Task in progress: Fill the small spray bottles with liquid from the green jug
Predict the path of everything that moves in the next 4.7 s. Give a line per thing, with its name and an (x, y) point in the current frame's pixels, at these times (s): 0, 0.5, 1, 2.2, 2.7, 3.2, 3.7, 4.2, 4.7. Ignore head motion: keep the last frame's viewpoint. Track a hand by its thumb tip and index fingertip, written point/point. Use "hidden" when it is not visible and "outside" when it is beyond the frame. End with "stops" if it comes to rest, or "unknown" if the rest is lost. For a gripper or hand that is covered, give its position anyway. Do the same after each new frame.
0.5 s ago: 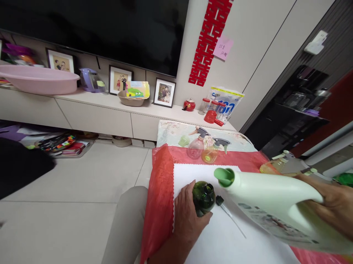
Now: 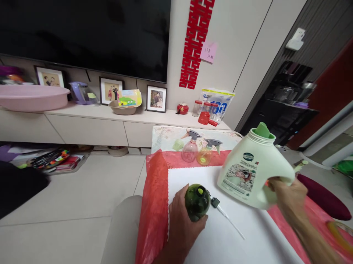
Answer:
light green detergent jug: (254, 172) (238, 170) (241, 171) stops
dark pump head with tube: (217, 205) (217, 205) (215, 202) (205, 186) (204, 186) (202, 185) (202, 184) (207, 187) (206, 187)
left hand: (198, 214)/(187, 187) (199, 214)/(187, 187) (200, 216)/(186, 188) (195, 202)/(188, 186) (198, 206)/(192, 184) (199, 208)/(191, 184) (200, 207)/(190, 184) (200, 209)/(192, 184) (200, 211)/(194, 184)
right hand: (267, 173)/(271, 180) (249, 173)/(252, 177) (219, 206)/(218, 198) (201, 193)/(200, 185) (201, 194)/(198, 190) (199, 200)/(202, 172) (199, 199)/(203, 171) (198, 196)/(203, 173) (205, 195)/(206, 172)

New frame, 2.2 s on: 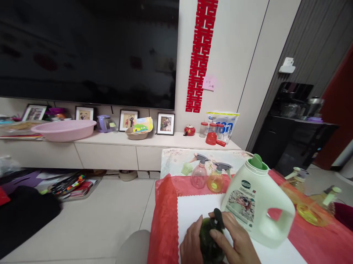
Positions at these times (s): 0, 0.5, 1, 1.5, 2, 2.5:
left hand: (209, 240)/(200, 218) (213, 248)/(204, 217) (215, 249)/(203, 217) (215, 248)/(202, 217) (216, 251)/(204, 217) (216, 254)/(207, 216)
right hand: (215, 228)/(212, 218) (214, 231)/(211, 225) (213, 239)/(213, 201) (213, 237)/(215, 201) (212, 232)/(215, 203) (219, 232)/(218, 201)

